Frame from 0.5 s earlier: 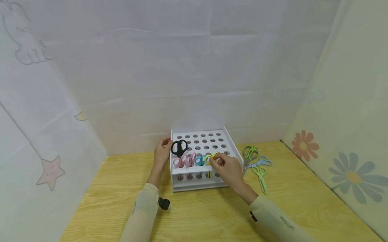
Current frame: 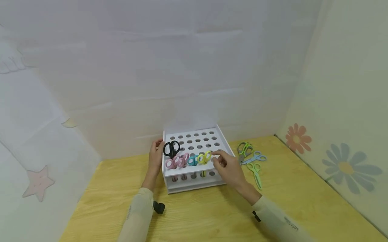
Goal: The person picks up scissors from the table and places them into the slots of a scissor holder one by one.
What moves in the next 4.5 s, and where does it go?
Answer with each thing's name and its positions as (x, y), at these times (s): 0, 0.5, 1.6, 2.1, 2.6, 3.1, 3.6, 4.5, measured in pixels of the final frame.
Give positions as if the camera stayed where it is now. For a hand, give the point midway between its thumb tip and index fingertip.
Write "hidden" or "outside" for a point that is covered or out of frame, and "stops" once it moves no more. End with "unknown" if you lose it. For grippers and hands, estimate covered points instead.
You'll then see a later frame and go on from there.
light green scissors: (256, 173) hidden (257, 176) (257, 176) (256, 173) (250, 165) (249, 157) (244, 145)
right hand: (218, 157) (240, 146) (255, 167) (256, 169) (254, 165) (249, 158) (249, 150) (248, 141)

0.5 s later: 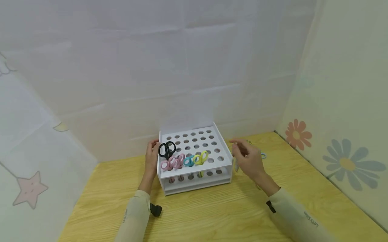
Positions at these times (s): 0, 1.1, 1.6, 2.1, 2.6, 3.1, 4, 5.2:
light green scissors: hidden (256, 175) (256, 175) (255, 172) (248, 164) (246, 156) (239, 145) (214, 148)
right hand: (237, 145) (254, 165) (255, 167) (253, 163) (248, 157) (246, 148) (244, 140) (221, 145)

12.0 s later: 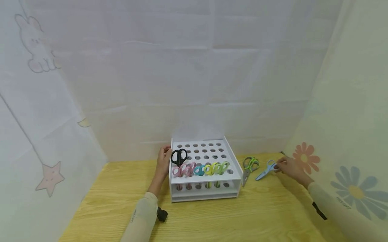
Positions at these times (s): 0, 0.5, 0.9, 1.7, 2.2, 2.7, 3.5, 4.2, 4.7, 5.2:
light blue scissors: (267, 170) (267, 167) (265, 160) (243, 156) (234, 159) (230, 165) (229, 168) stops
right hand: (282, 164) (280, 157) (278, 150) (257, 146) (245, 150) (239, 160) (238, 164) (238, 165) (237, 165) (244, 158)

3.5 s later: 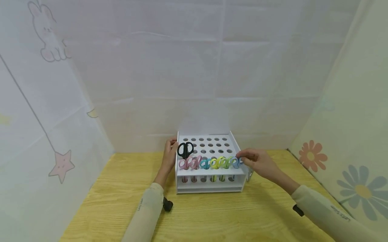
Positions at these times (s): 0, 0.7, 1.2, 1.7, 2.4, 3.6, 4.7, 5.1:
large gray and green scissors: (250, 171) (250, 171) (250, 171) (250, 171) (252, 164) (252, 167) (265, 165) (264, 156)
right hand: (244, 159) (244, 161) (243, 160) (250, 154) (260, 156) (261, 161) (265, 154) (266, 147)

